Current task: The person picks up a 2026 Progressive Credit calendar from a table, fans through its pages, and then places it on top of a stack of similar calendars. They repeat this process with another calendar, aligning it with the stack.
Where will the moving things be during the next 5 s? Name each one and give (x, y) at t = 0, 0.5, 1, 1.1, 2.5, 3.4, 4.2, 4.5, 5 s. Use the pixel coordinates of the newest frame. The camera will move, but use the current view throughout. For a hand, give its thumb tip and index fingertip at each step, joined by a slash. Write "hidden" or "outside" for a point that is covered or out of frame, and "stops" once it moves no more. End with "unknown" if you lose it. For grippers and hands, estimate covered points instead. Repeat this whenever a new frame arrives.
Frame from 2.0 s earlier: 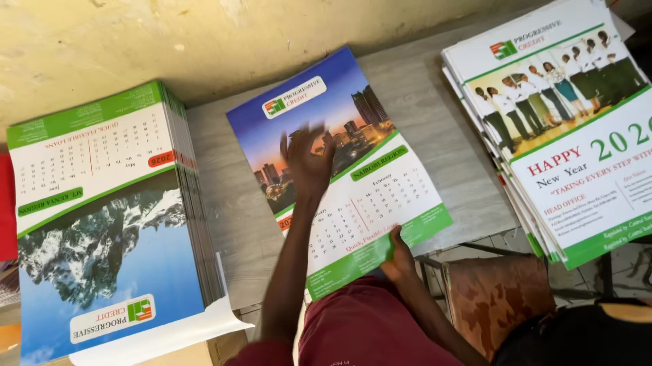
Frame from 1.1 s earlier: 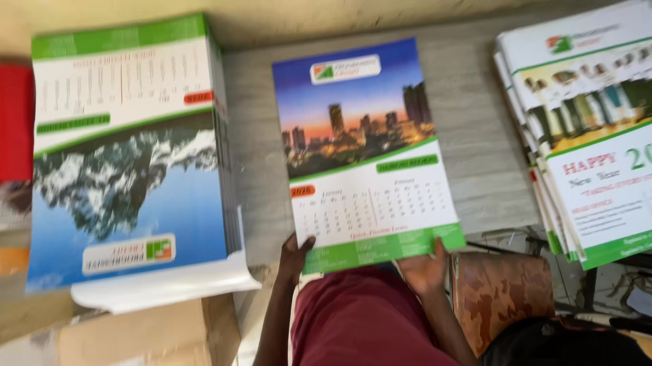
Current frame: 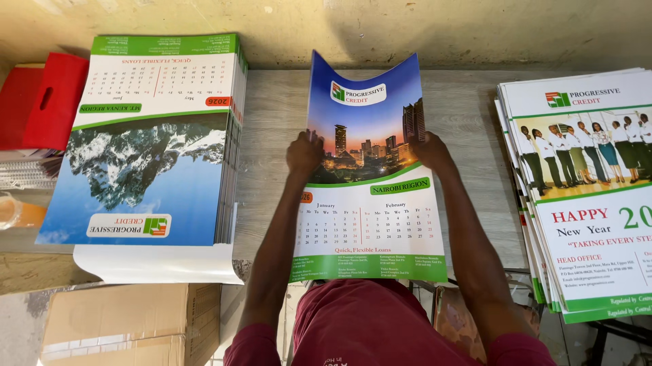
stack of blue city-skyline calendar sheets: (368, 173) (372, 150) (360, 136) (360, 134) (366, 151) (368, 135) (378, 148) (377, 149) (372, 157)
left hand: (322, 139)/(312, 143) (303, 130)/(296, 126) (280, 155)/(242, 124) (261, 160)/(239, 135) (273, 158)/(271, 153) (288, 155)/(281, 151) (296, 164)/(288, 158) (292, 160)/(285, 153) (281, 173)/(274, 166)
right hand: (408, 136)/(412, 145) (446, 128)/(447, 136) (478, 170)/(503, 145) (473, 175)/(483, 160) (461, 190)/(473, 173) (454, 176)/(461, 168) (466, 194)/(477, 181) (467, 205)/(475, 196) (462, 206)/(469, 197)

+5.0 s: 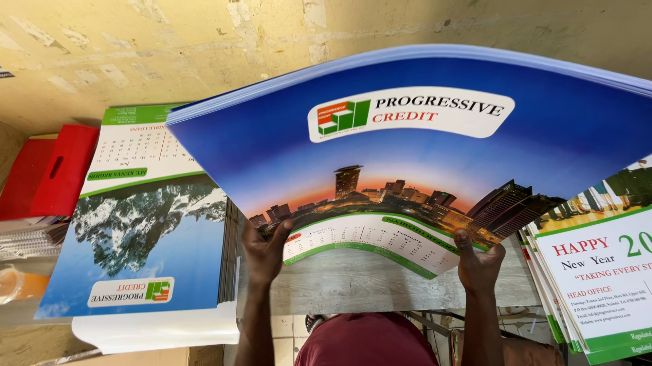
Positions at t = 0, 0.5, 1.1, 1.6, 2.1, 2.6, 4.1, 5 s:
stack of blue city-skyline calendar sheets: (371, 205) (371, 208) (366, 212) (360, 203) (374, 192) (379, 204) (373, 207) (372, 216)
left hand: (283, 231)/(277, 224) (266, 203)/(270, 196) (264, 240)/(266, 243) (246, 212)/(247, 217) (290, 230)/(276, 225) (276, 193)/(273, 193) (291, 250)/(287, 262) (275, 222)/(271, 220)
right hand: (464, 246)/(470, 236) (478, 236)/(472, 226) (474, 234)/(467, 244) (517, 233)/(511, 223) (476, 245)/(501, 227) (512, 215)/(507, 217) (472, 258)/(491, 254) (496, 228)/(495, 219)

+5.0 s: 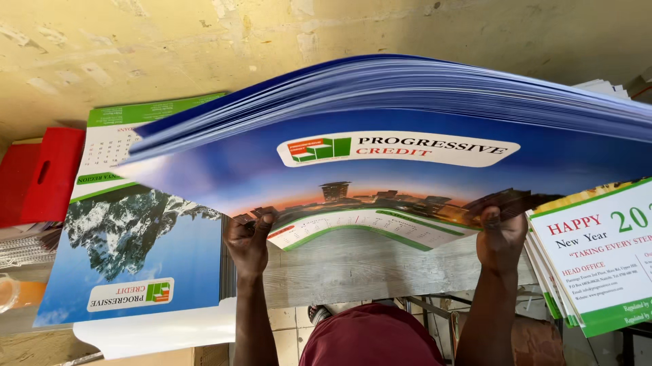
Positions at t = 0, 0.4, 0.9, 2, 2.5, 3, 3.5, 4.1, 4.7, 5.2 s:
stack of blue city-skyline calendar sheets: (369, 204) (370, 191) (365, 196) (363, 197) (364, 180) (362, 180) (358, 176) (358, 182) (358, 188) (360, 191)
left hand: (271, 216)/(267, 214) (292, 217)/(292, 232) (272, 198)/(265, 205) (262, 209)/(259, 214) (267, 172)/(254, 180) (246, 164)/(247, 169) (268, 184)/(245, 170) (267, 184)/(258, 181) (256, 198)/(263, 198) (259, 191)/(260, 188)
right hand: (492, 210)/(490, 201) (492, 204)/(508, 187) (501, 212)/(501, 194) (476, 194)/(472, 185) (472, 189)/(473, 187) (500, 163)/(492, 160) (477, 183)/(467, 181) (477, 175)/(472, 181) (482, 195)/(480, 191) (471, 182)/(496, 205)

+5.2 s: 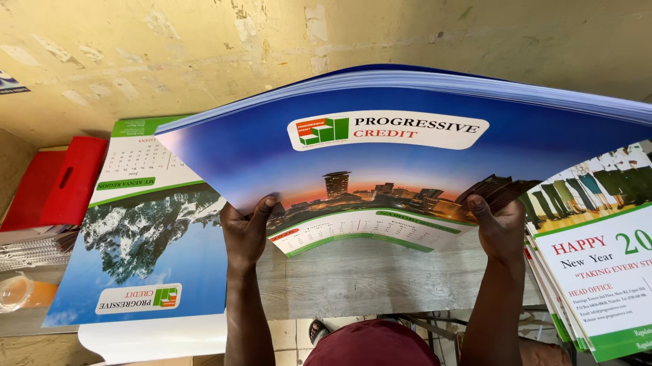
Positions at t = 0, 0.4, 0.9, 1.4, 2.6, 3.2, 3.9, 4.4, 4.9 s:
stack of blue city-skyline calendar sheets: (367, 202) (368, 201) (370, 214) (371, 211) (376, 219) (375, 219) (374, 219) (372, 215) (372, 213)
left hand: (273, 198)/(273, 196) (272, 187)/(268, 188) (283, 217)/(273, 213) (289, 218)/(281, 214) (296, 228)/(289, 242) (268, 223)/(272, 218) (271, 218)/(270, 213) (271, 213)/(268, 209) (270, 208)/(270, 203)
right hand: (472, 197)/(497, 220) (477, 193)/(483, 187) (479, 217)/(478, 210) (476, 214)/(473, 208) (483, 232)/(486, 227) (483, 222)/(483, 213) stops

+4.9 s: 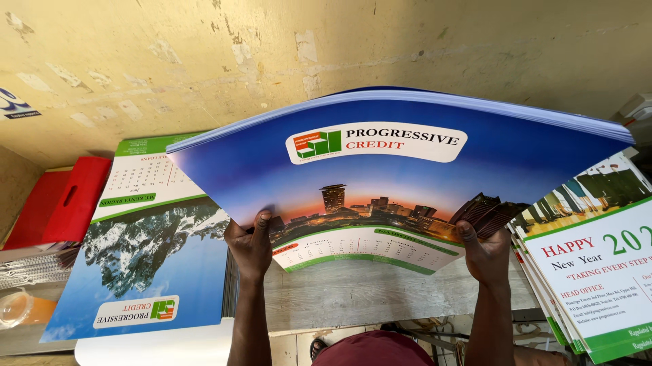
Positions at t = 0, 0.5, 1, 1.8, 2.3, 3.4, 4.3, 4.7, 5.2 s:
stack of blue city-skyline calendar sheets: (362, 217) (365, 198) (367, 199) (369, 199) (366, 202) (365, 200) (363, 189) (368, 186) (358, 203)
left hand: (264, 213)/(263, 208) (257, 190)/(265, 212) (291, 212)/(290, 233) (294, 213)/(291, 220) (290, 215)/(280, 210) (270, 219)/(248, 193) (276, 162)/(273, 171) (256, 171)/(260, 201) (267, 195)/(260, 192)
right hand: (467, 224)/(465, 215) (480, 205)/(479, 207) (456, 226)/(457, 234) (460, 218)/(468, 210) (462, 219)/(460, 213) (484, 180)/(497, 212) (462, 197)/(463, 216) (498, 192)/(485, 218) (471, 202)/(490, 231)

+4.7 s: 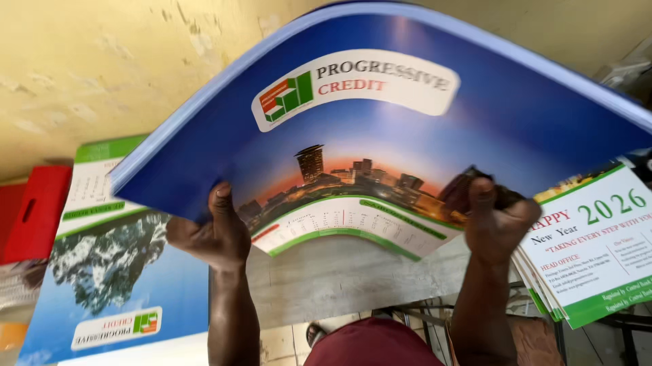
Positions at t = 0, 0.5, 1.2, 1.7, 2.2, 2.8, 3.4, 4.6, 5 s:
stack of blue city-skyline calendar sheets: (346, 186) (338, 202) (340, 204) (341, 202) (344, 214) stops
left hand: (222, 183)/(232, 213) (240, 202)/(233, 200) (240, 200)/(233, 199) (238, 189)/(223, 189) (250, 207)/(245, 208) (250, 204)/(240, 203) (246, 217)/(238, 215) (242, 206)/(234, 205) (243, 201)/(233, 198)
right hand: (480, 182)/(468, 207) (454, 191)/(474, 218) (452, 190)/(472, 217) (465, 180)/(478, 189) (459, 199)/(463, 213) (459, 200)/(486, 222) (449, 209)/(455, 226) (484, 191)/(497, 204) (475, 166)/(485, 181)

